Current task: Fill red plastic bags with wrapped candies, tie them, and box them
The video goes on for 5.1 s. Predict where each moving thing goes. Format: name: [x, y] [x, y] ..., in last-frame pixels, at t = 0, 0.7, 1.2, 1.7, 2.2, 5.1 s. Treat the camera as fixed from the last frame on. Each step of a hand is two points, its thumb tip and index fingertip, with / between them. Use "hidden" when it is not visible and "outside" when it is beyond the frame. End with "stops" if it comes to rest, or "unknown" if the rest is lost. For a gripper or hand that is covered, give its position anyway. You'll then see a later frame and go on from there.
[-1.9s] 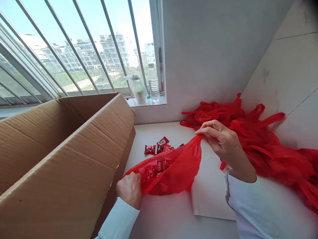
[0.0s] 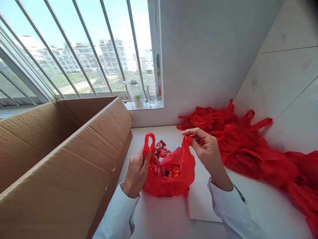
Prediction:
red plastic bag of candies: [169, 174] [175, 179] [163, 193] [172, 181] [171, 183] hidden
left hand: [153, 151]/[159, 155] [175, 153]/[179, 160] [172, 159]/[172, 162] [163, 156]/[166, 162] [157, 178]/[158, 181] unknown
right hand: [189, 139]/[182, 136] [173, 150]/[164, 145] [167, 177]/[166, 177] [167, 156]/[156, 151] [173, 153]/[167, 155] [255, 149]/[254, 141]

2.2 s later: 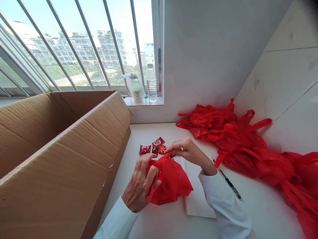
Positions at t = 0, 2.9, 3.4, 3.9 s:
red plastic bag of candies: hidden [271, 159] [270, 159] [268, 151]
right hand: [172, 151]/[166, 152] [252, 148]/[252, 140] [261, 147]/[257, 145] [277, 140]/[273, 134]

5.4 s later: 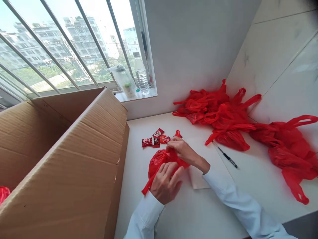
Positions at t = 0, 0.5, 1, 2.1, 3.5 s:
red plastic bag of candies: [163, 163] [172, 169] [168, 157] [166, 147] [168, 150]
left hand: [179, 178]/[181, 169] [166, 164]/[170, 155] [149, 150]/[147, 155] [141, 137]/[144, 139] [164, 158]/[164, 156]
right hand: [175, 150]/[169, 155] [173, 161]/[172, 157] [183, 146]/[185, 148] [186, 126]/[184, 121] [166, 168]/[161, 153]

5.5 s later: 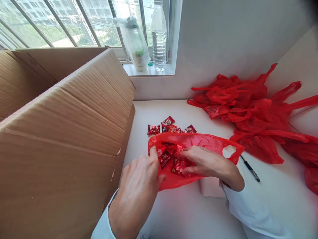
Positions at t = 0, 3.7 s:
right hand: [186, 165]/[187, 165] [186, 145]/[191, 153]

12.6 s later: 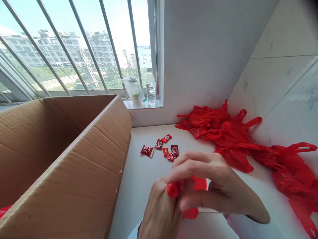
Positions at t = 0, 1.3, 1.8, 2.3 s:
red plastic bag of candies: [191, 196] [197, 193] [194, 203] [179, 209]
left hand: [186, 177]/[199, 185] [180, 185]/[186, 198] [181, 181]/[183, 182] [159, 234]/[162, 232]
right hand: [183, 192]/[171, 180] [196, 167]/[183, 167] [191, 164]/[181, 165] [196, 173]/[189, 172]

